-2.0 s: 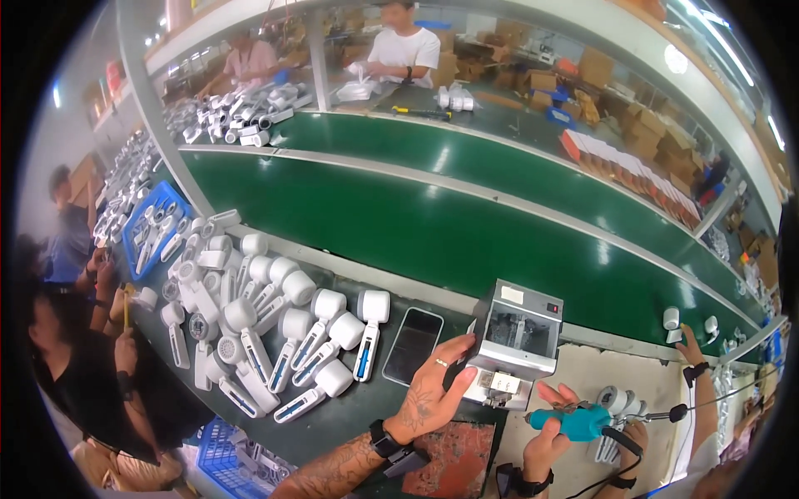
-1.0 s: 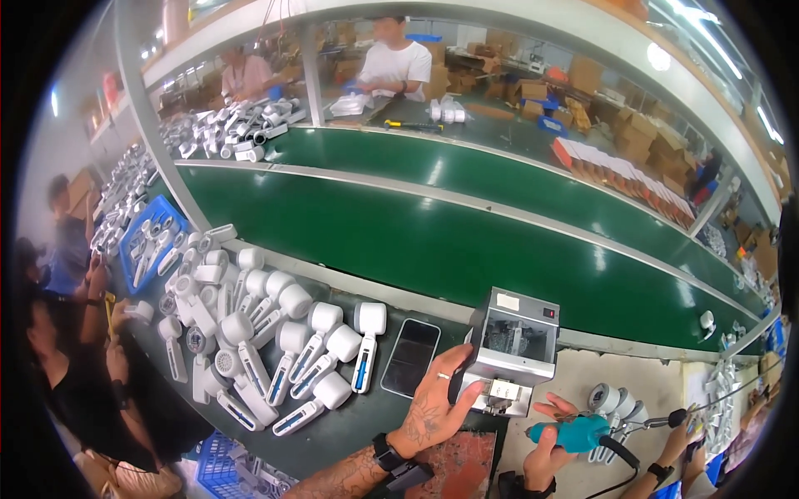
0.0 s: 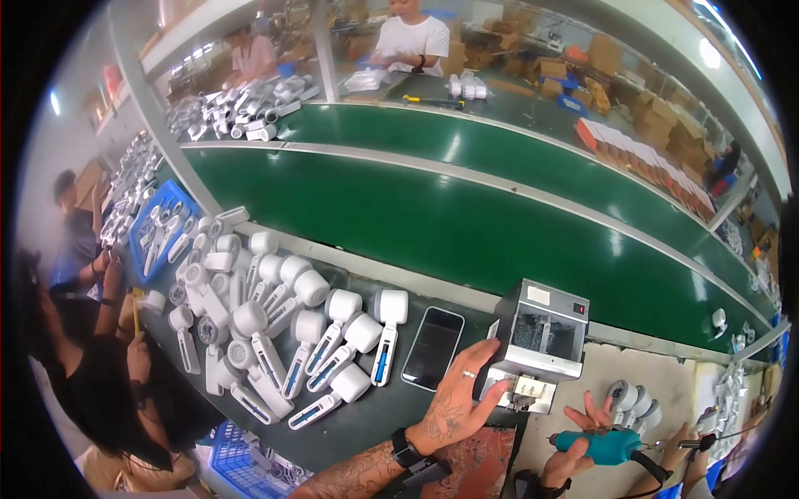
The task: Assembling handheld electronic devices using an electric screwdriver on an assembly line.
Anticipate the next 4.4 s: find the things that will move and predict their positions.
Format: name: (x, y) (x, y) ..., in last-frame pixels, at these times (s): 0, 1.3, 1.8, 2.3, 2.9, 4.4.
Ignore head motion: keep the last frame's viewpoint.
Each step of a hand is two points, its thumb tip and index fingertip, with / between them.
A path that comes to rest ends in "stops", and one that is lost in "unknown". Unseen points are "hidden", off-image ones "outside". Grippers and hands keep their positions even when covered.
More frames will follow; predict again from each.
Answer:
teal electric screwdriver: (598, 445) outside (606, 492) (583, 497) (601, 488) (608, 495)
white handheld fan: (615, 409) (615, 409) (603, 404) (541, 467) (527, 458) (515, 460)
left hand: (500, 385)/(491, 344) (622, 424)/(605, 405) (603, 421)/(597, 400) (524, 473)/(540, 454) (508, 468)/(515, 454) (501, 469)/(502, 455)
right hand: (579, 439)/(596, 407) outside/(584, 492) (585, 494)/(598, 466) outside/(571, 468) (586, 498)/(583, 453) outside/(581, 459)

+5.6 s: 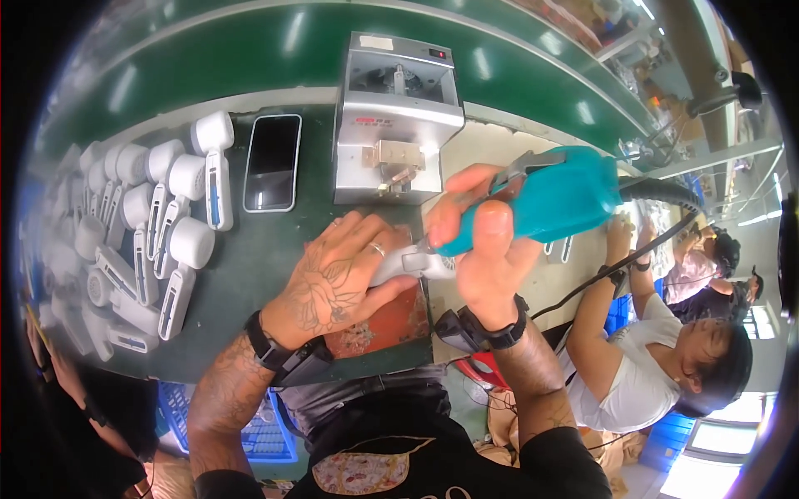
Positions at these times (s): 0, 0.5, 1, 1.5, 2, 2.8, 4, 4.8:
teal electric screwdriver: (537, 203) (507, 182) (475, 119) (548, 253) (539, 254) (545, 218) (557, 226) (558, 207)
white handheld fan: (413, 262) (407, 259) (401, 259) (411, 261) (413, 259) (418, 268) (425, 223) (68, 214)
left hand: (405, 281)/(403, 239) (403, 283)/(398, 243) (395, 277)/(397, 242) (396, 279)/(401, 246) (402, 280)/(409, 238) (413, 283)/(407, 245) (407, 272)/(390, 233) (86, 247)/(72, 235)
right hand: (494, 214)/(457, 181) (457, 190)/(438, 186) (425, 121)/(407, 130) (528, 278)/(473, 217) (492, 253)/(473, 244) (527, 200)/(523, 175) (540, 213)/(532, 189) (546, 192)/(533, 174)

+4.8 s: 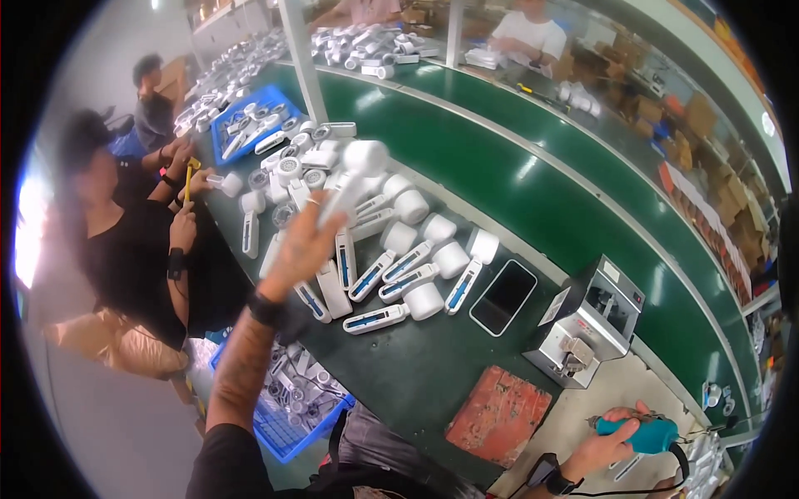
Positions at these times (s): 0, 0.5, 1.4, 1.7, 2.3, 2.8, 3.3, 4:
teal electric screwdriver: (639, 433) (628, 442) (624, 495) (616, 474) (659, 399) (633, 364) (629, 416) (654, 378)
white handheld fan: hidden hidden (634, 435) (593, 439) (558, 414) (547, 409) (550, 411) (553, 413)
left hand: (342, 219)/(333, 195) (343, 192)/(344, 174) (609, 436)/(613, 422) (562, 441)/(571, 429) (536, 422)/(544, 404) (523, 423)/(544, 400) stops
right hand: (639, 419)/(639, 405) (625, 435)/(632, 415) (615, 489)/(622, 468) (609, 469)/(615, 450) (664, 392)/(639, 361) (616, 354)/(601, 348) (618, 411)/(604, 388) (637, 358)/(618, 347)

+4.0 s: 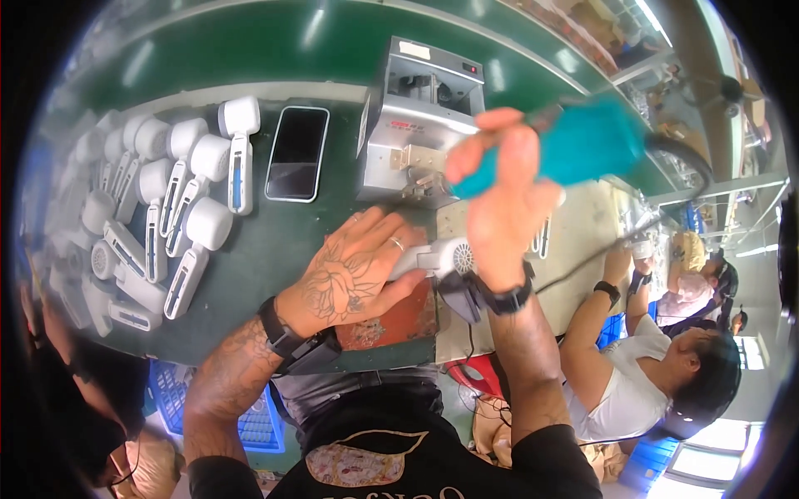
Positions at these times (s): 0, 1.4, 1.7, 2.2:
teal electric screwdriver: (556, 152) (537, 248) (591, 332) (589, 320)
white handheld fan: (431, 258) (428, 268) (264, 197) hidden
left hand: (412, 277)/(417, 240) (406, 279)/(416, 247) (246, 237)/(235, 206) (178, 172)/(172, 144)
right hand: (512, 133)/(473, 130) (518, 258)/(486, 237) (626, 341)/(574, 311) (606, 336)/(563, 283)

